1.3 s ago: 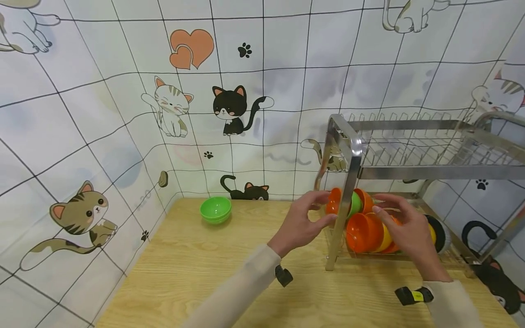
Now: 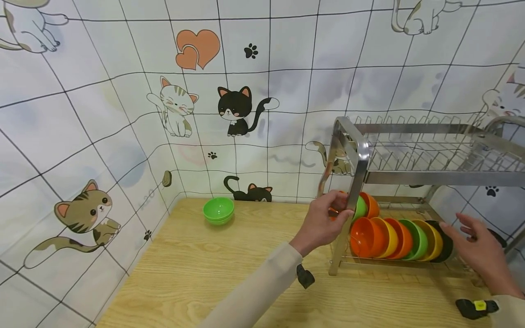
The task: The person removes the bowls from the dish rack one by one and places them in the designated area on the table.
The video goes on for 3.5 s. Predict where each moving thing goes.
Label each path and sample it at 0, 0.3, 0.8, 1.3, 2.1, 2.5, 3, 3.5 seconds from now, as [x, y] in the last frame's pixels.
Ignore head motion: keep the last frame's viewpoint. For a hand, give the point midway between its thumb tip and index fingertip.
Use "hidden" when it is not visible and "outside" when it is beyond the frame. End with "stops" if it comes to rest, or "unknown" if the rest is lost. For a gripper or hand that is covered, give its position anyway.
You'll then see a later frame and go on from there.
dark blue flower-patterned bowl: [444, 242] [444, 242] [444, 241] [442, 241] [447, 234] [451, 228] [447, 213] [431, 210]
right hand: [459, 219] [460, 233] [462, 241] [462, 241] [469, 232] [472, 224] [473, 214] [466, 210]

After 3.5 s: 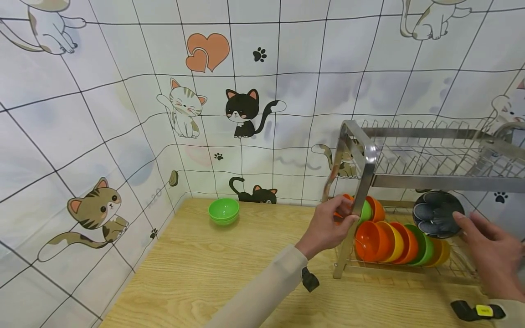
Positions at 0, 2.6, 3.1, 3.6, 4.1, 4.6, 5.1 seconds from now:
dark blue flower-patterned bowl: [439, 214] hidden [356, 257] [335, 253] [330, 252] [323, 246] [296, 221]
left hand: [360, 214] [323, 205] [326, 237] [325, 274] [318, 275] [313, 269] [292, 243]

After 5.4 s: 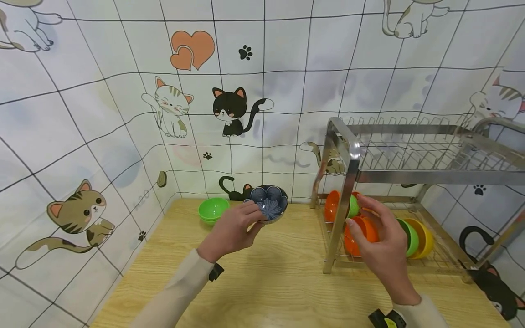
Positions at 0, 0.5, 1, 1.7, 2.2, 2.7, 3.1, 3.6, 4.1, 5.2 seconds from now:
dark blue flower-patterned bowl: [267, 203] [250, 194] [246, 197] [248, 206] [248, 210] stops
left hand: [267, 224] [253, 210] [250, 211] [252, 218] [252, 223] [252, 225] [252, 225] [256, 222] [259, 209] [295, 204]
right hand: [356, 213] [351, 203] [347, 202] stops

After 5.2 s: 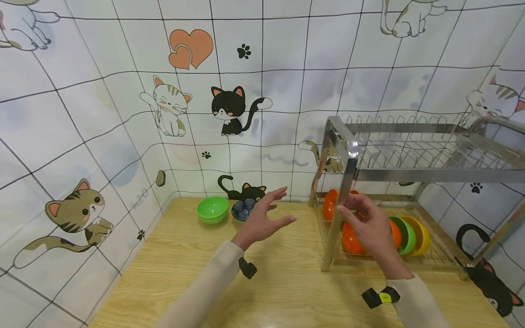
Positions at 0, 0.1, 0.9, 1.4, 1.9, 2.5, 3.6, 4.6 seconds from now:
left hand: [294, 203] [298, 203] [331, 205] [343, 203] [346, 203] [345, 206] stops
right hand: [344, 204] [345, 204] [361, 206] [382, 205] [410, 204] [428, 219] [432, 236] [442, 229]

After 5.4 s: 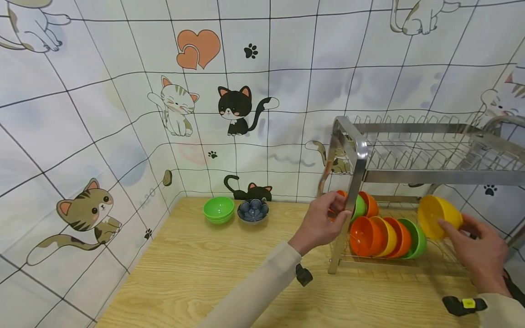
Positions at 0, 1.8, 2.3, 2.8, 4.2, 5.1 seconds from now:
yellow plastic bowl: [440, 218] hidden hidden [356, 247] [318, 241] [285, 211]
left hand: [353, 210] [353, 209] [333, 208] [320, 222] [311, 265] [285, 234]

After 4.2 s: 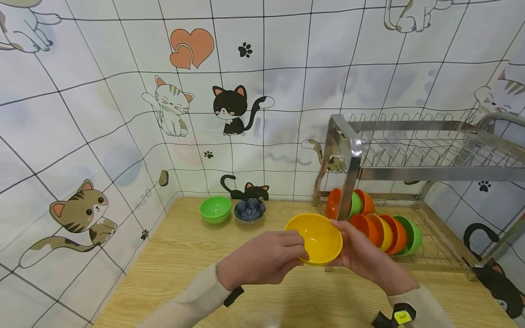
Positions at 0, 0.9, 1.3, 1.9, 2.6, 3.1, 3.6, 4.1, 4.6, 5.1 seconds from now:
yellow plastic bowl: [313, 240] [280, 210] [258, 199] [229, 200] [208, 217] [206, 227] [207, 234] stops
left hand: [306, 263] [281, 233] [261, 220] [236, 217] [216, 235] [213, 245] [212, 253] [212, 254] [212, 254] [215, 241]
right hand: [327, 224] [337, 226] [356, 211] [349, 204] stops

